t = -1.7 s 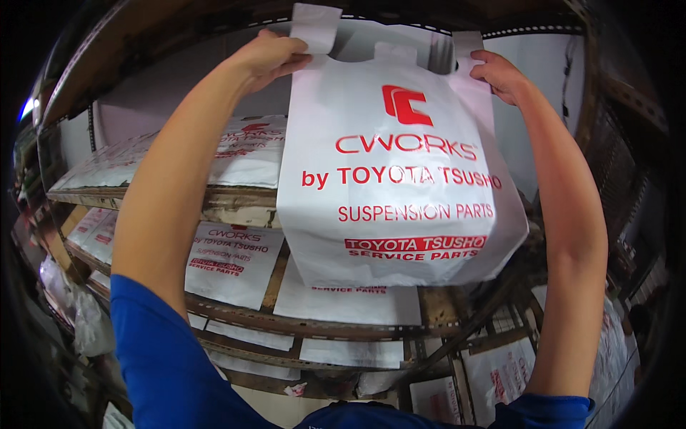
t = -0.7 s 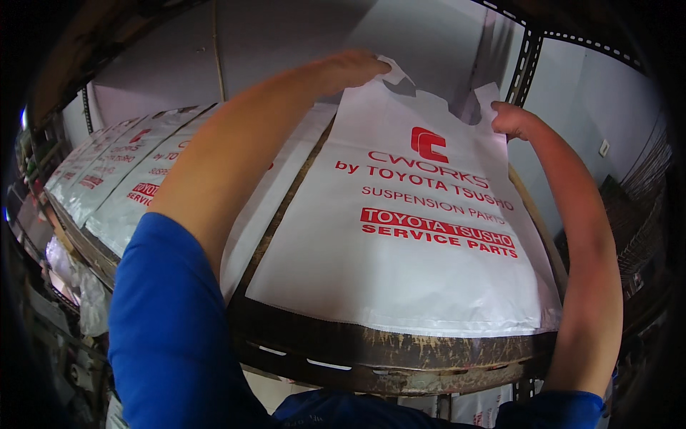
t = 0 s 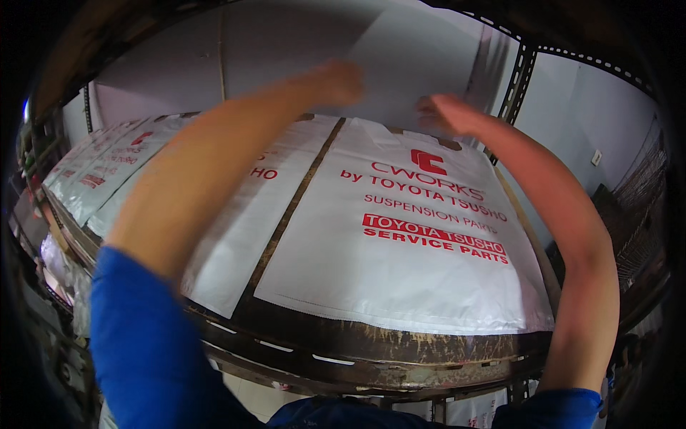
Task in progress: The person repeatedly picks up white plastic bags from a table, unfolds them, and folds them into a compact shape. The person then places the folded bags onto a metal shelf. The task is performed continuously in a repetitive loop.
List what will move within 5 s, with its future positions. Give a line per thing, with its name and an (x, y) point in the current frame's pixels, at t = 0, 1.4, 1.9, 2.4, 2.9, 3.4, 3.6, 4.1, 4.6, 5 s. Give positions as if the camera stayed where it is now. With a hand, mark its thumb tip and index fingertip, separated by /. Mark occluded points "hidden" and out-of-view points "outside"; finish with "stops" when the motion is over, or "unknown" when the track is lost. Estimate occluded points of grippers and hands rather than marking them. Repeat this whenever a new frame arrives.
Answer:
white plastic bag with red print: (418, 214) (433, 204) hidden hidden hidden hidden hidden hidden hidden (349, 196)
left hand: (357, 90)/(352, 81) (328, 362)/(314, 329) (324, 339)/(313, 312) unknown
right hand: (424, 123)/(418, 109) (393, 141)/(389, 132) (338, 66)/(333, 58) unknown

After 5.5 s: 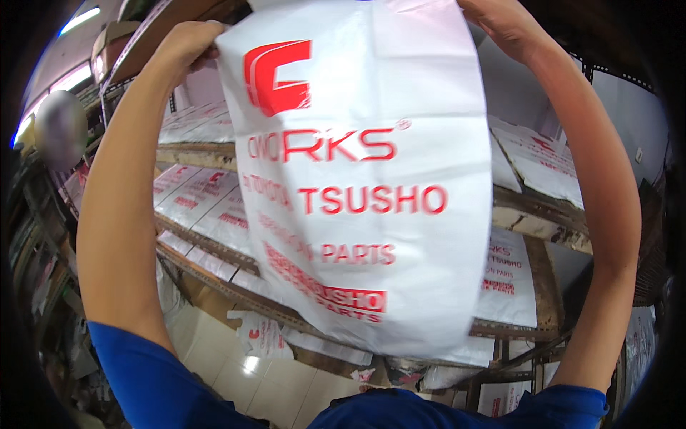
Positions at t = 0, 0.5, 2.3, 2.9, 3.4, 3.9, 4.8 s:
white plastic bag with red print: (359, 182) (395, 168) hidden hidden hidden hidden (224, 128)
white plastic bag with red print: hidden hidden hidden hidden (116, 427) (81, 299) (116, 235)
left hand: (220, 29)/(224, 42) (363, 43)/(358, 48) (129, 411)/(113, 410) outside (79, 369)/(72, 357) (61, 249)/(57, 253) (95, 178)/(97, 177)
right hand: outside/(434, 1) (464, 62)/(467, 64) (77, 323)/(59, 319) (145, 353)/(137, 350) (153, 377)/(145, 373) (155, 334)/(162, 345) (160, 225)/(169, 214)

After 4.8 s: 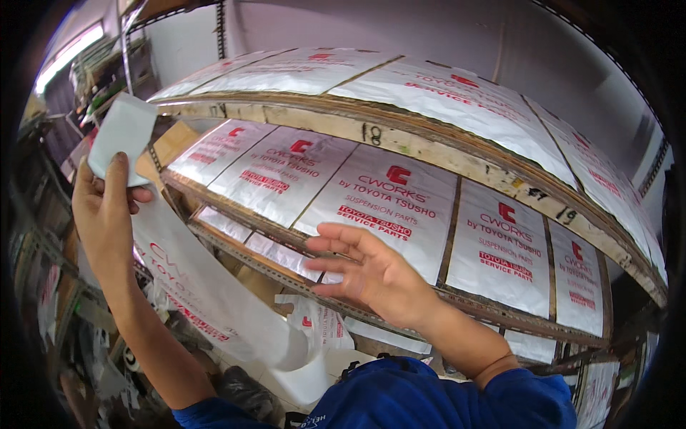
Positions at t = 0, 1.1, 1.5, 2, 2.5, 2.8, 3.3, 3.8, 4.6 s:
white plastic bag with red print: (204, 290) (231, 213) (348, 195) (470, 101) (459, 121) (461, 108) hidden hidden hidden
left hand: (120, 150)/(124, 148) outside outside outside (421, 37)/(422, 32) (407, 51)/(399, 52) (404, 122)/(402, 98) outside outside
right hand: (346, 272)/(323, 230) (290, 294)/(337, 219) (571, 252)/(591, 209) (550, 33)/(543, 26) (523, 77)/(516, 68) (523, 62)/(516, 53) unknown

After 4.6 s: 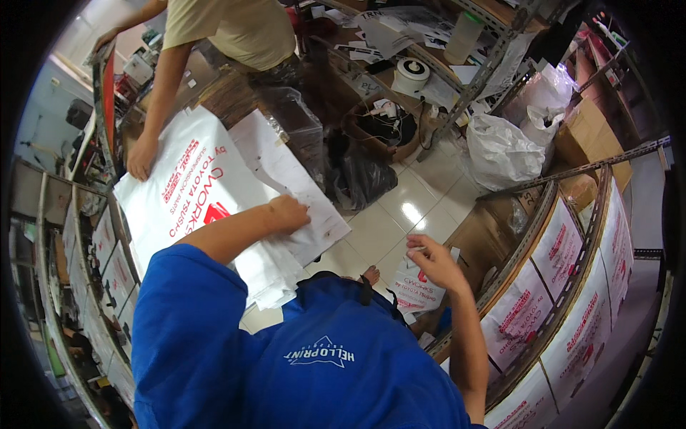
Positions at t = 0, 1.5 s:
white plastic bag with red print: (198, 193) (610, 127)
left hand: (295, 227)/(295, 223) (591, 52)/(590, 58)
right hand: (409, 256)/(407, 241) (568, 182)/(549, 166)

